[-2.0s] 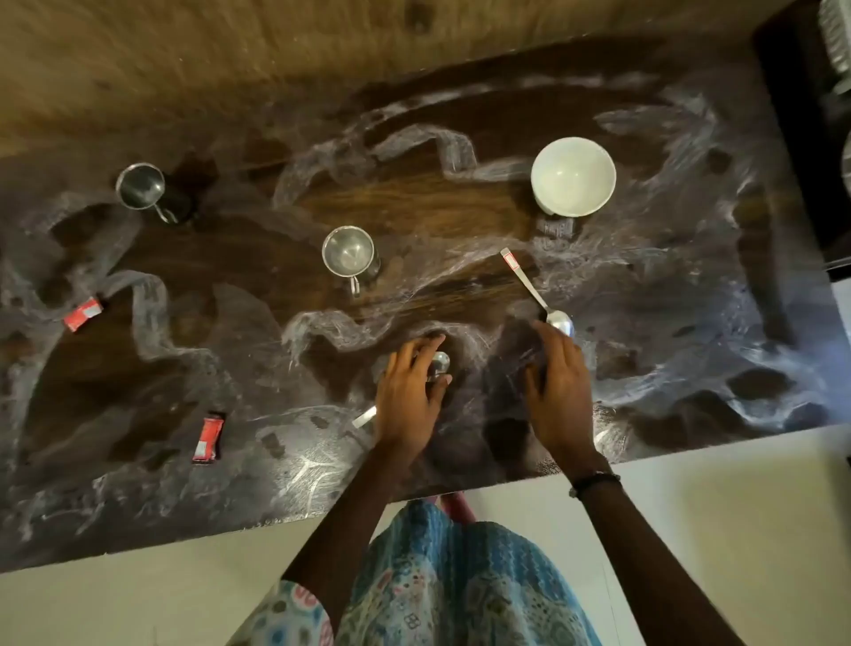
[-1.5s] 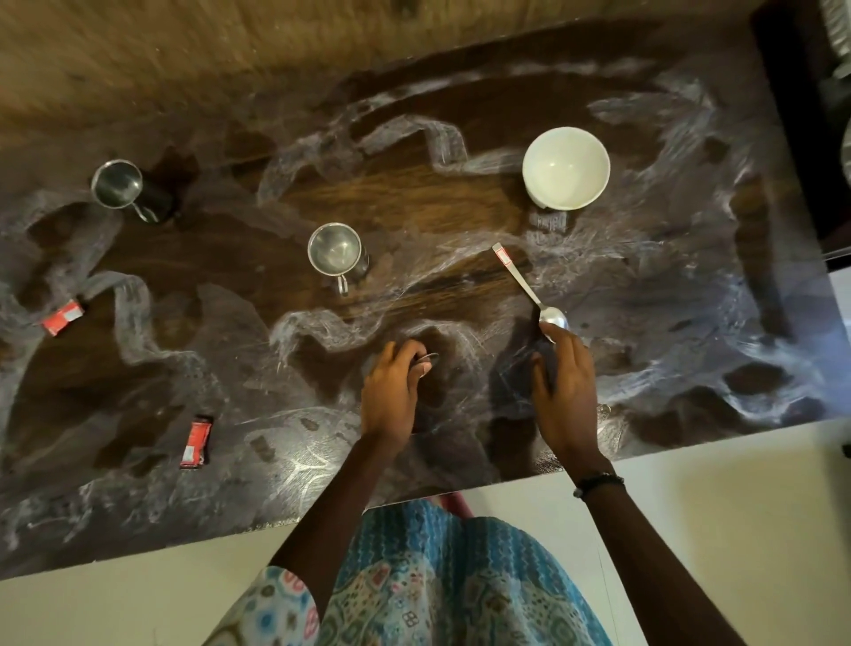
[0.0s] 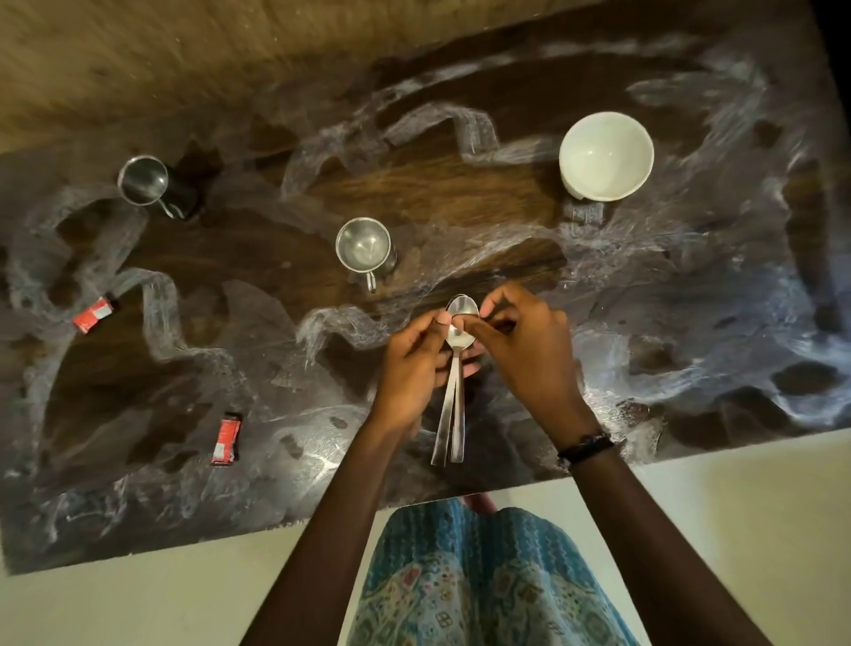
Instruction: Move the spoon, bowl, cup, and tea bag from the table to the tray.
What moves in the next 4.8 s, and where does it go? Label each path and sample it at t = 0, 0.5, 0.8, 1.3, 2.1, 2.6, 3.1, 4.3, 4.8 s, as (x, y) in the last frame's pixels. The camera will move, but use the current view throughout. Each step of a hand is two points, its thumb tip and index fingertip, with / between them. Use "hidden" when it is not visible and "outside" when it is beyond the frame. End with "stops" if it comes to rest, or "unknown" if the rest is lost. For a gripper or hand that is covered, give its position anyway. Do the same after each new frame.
metal spoon: (459, 380) (445, 361) (435, 339) (511, 303) outside outside outside stops
metal spoon: (452, 373) (446, 362) (436, 339) (510, 303) outside outside outside stops
left hand: (446, 317)/(466, 313) (429, 315)/(449, 306) (419, 291)/(441, 283) (489, 251)/(503, 240) outside outside outside (597, 182)/(584, 154) (600, 189)/(572, 160)
right hand: (459, 320)/(481, 315) (471, 323)/(471, 313) (432, 348)/(432, 334) (505, 315)/(509, 303) outside outside outside (673, 162)/(679, 140) (646, 182)/(642, 160)

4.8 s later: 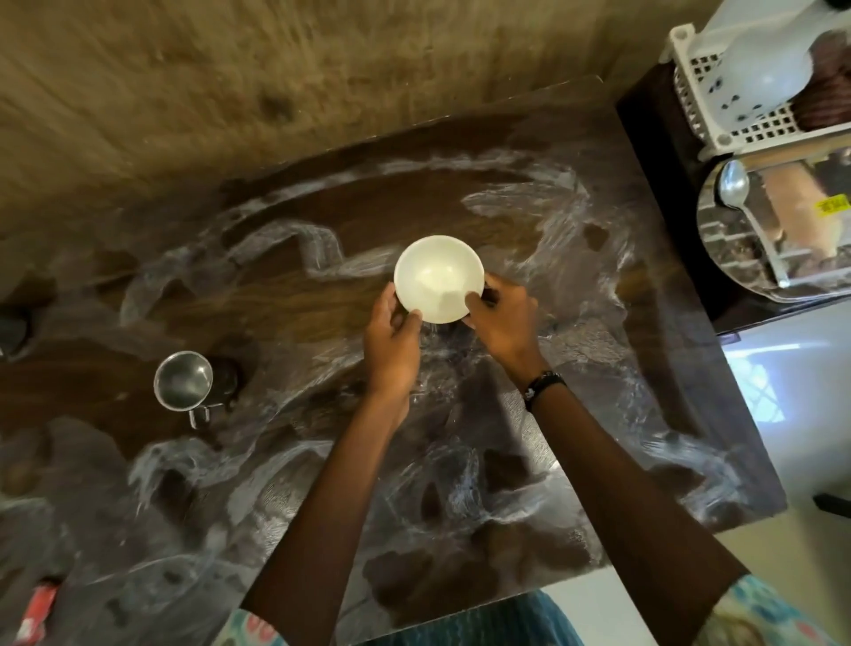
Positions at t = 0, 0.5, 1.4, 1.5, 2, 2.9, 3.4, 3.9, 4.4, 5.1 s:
white bowl: (439, 280) (637, 219) (835, 177) stops
steel cup with handle: (189, 381) (189, 381) (189, 381) (189, 381) (189, 381) (189, 381) (196, 386) (354, 366) outside outside
left hand: (418, 310)/(396, 279) (604, 254)/(587, 218) (746, 243)/(732, 214) (742, 246)/(728, 217) (619, 279)/(617, 251) (140, 466)/(146, 436) (144, 457)/(152, 425) (296, 412)/(293, 374) (652, 314)/(637, 269) (713, 286)/(706, 239)
right hand: (472, 295)/(470, 271) (669, 252)/(665, 221) (846, 199)/(840, 206) outside/(837, 213) (699, 248)/(690, 257) (198, 425)/(199, 425) (202, 424)/(210, 410) (359, 408)/(369, 384) outside/(841, 254) outside

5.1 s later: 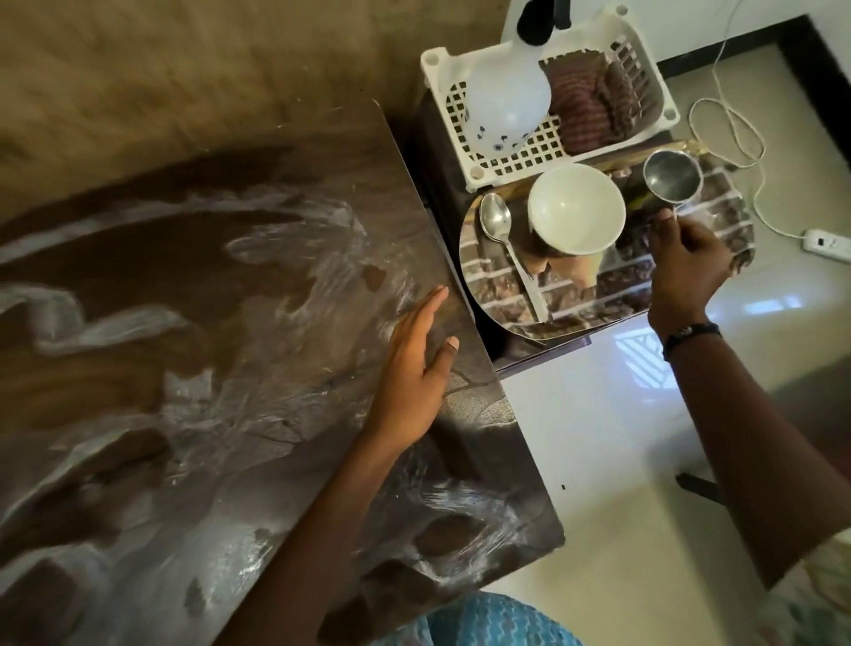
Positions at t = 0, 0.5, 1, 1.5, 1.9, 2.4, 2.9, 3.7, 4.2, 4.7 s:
steel cup with handle: outside outside outside outside outside outside (492, 251) (729, 172) stops
left hand: (454, 338)/(447, 286) (230, 382)/(220, 340) outside outside outside outside (511, 312)/(452, 221) (581, 297)/(569, 220) (491, 323)/(489, 272) (61, 561)/(53, 512)
right hand: (666, 209)/(652, 225) (402, 285)/(405, 264) outside outside outside outside (511, 296)/(511, 277) (729, 200)/(712, 210) (602, 299)/(594, 288) (107, 500)/(100, 482)

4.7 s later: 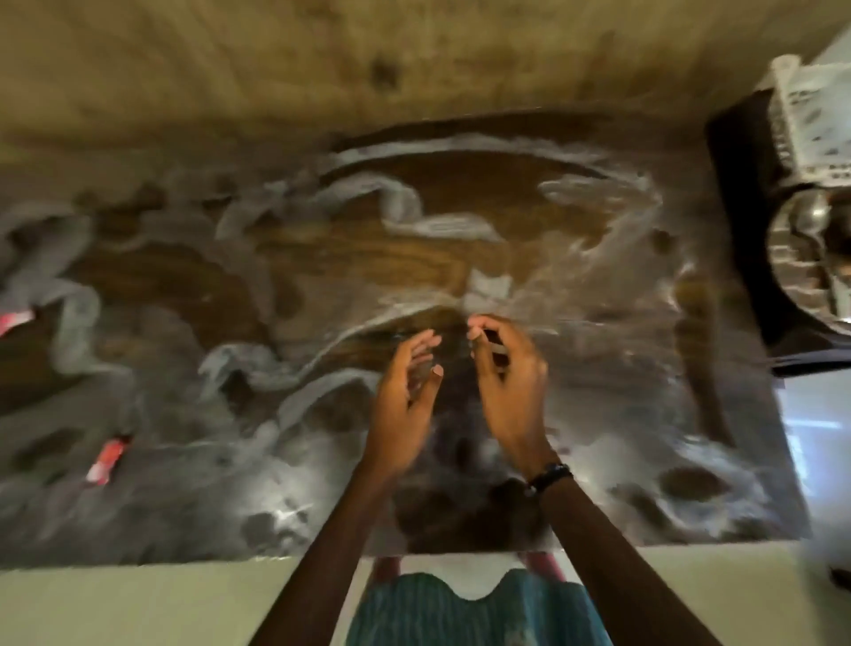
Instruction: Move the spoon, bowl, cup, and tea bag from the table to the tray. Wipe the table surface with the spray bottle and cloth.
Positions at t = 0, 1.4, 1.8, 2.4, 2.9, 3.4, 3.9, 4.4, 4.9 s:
red tea bag packet: (108, 459) outside (94, 421) (447, 353) outside outside outside stops
red tea bag packet: (13, 321) (40, 342) (149, 403) (459, 346) outside outside outside stops
left hand: (441, 365)/(435, 331) outside (91, 425)/(102, 414) (452, 356)/(464, 345) outside outside outside outside outside
right hand: (480, 333)/(472, 320) (57, 341)/(31, 337) (134, 410)/(135, 395) (460, 363)/(463, 338) outside outside outside outside outside

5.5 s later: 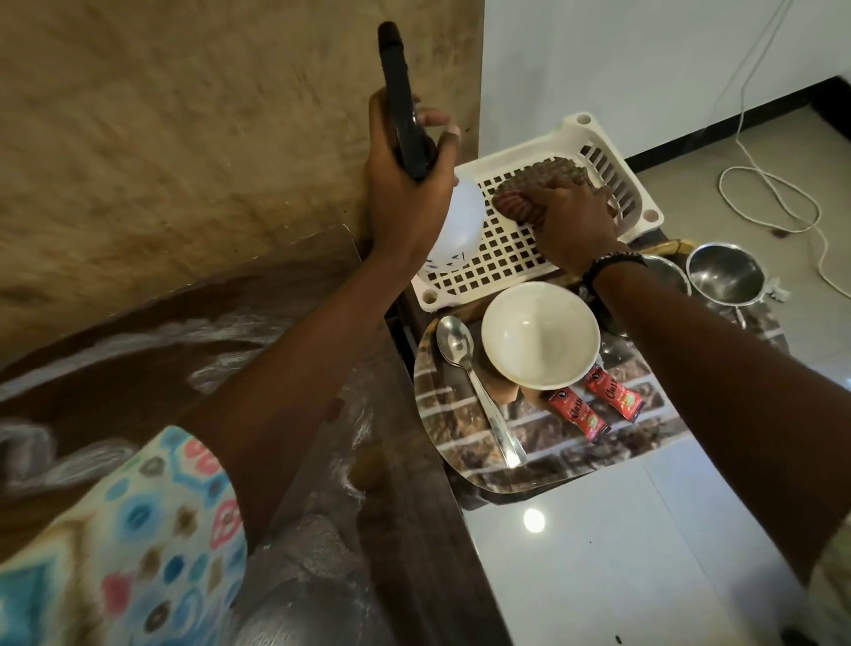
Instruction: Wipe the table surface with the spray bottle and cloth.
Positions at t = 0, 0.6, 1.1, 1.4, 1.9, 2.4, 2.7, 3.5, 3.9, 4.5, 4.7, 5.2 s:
white spray bottle with black nozzle: (436, 200) (266, 369) outside outside outside outside outside outside outside outside outside outside
red checkered cloth: (548, 193) (450, 202) outside outside outside outside outside outside outside outside outside outside
left hand: (447, 135)/(419, 111) (231, 299)/(219, 271) outside outside outside outside outside outside outside outside outside outside
right hand: (540, 227)/(519, 191) (466, 230)/(429, 188) outside outside outside outside outside outside outside outside outside outside

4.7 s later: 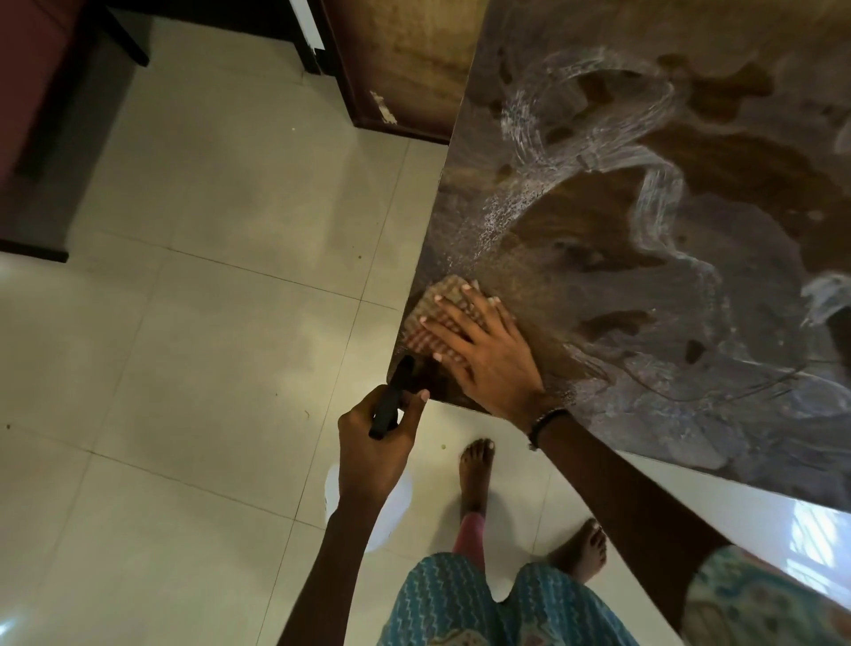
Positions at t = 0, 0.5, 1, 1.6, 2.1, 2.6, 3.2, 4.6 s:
white spray bottle with black nozzle: (372, 473) (387, 446) (432, 410) (456, 397) (447, 408) (455, 403) (454, 399) (391, 302)
red checkered cloth: (449, 320) (508, 340) (556, 352) (566, 341) (566, 342) (566, 341) (555, 344) (449, 237)
left hand: (421, 392)/(411, 408) (441, 368)/(433, 374) (505, 343)/(486, 354) (523, 323)/(497, 324) (492, 327)/(475, 333) (503, 320)/(482, 318) (518, 325)/(490, 326) (427, 232)/(413, 243)
right hand: (446, 352)/(433, 316) (509, 371)/(493, 336) (559, 386)/(549, 348) (563, 375)/(559, 333) (564, 375)/(556, 336) (567, 371)/(558, 336) (553, 380)/(544, 343) (442, 275)/(424, 244)

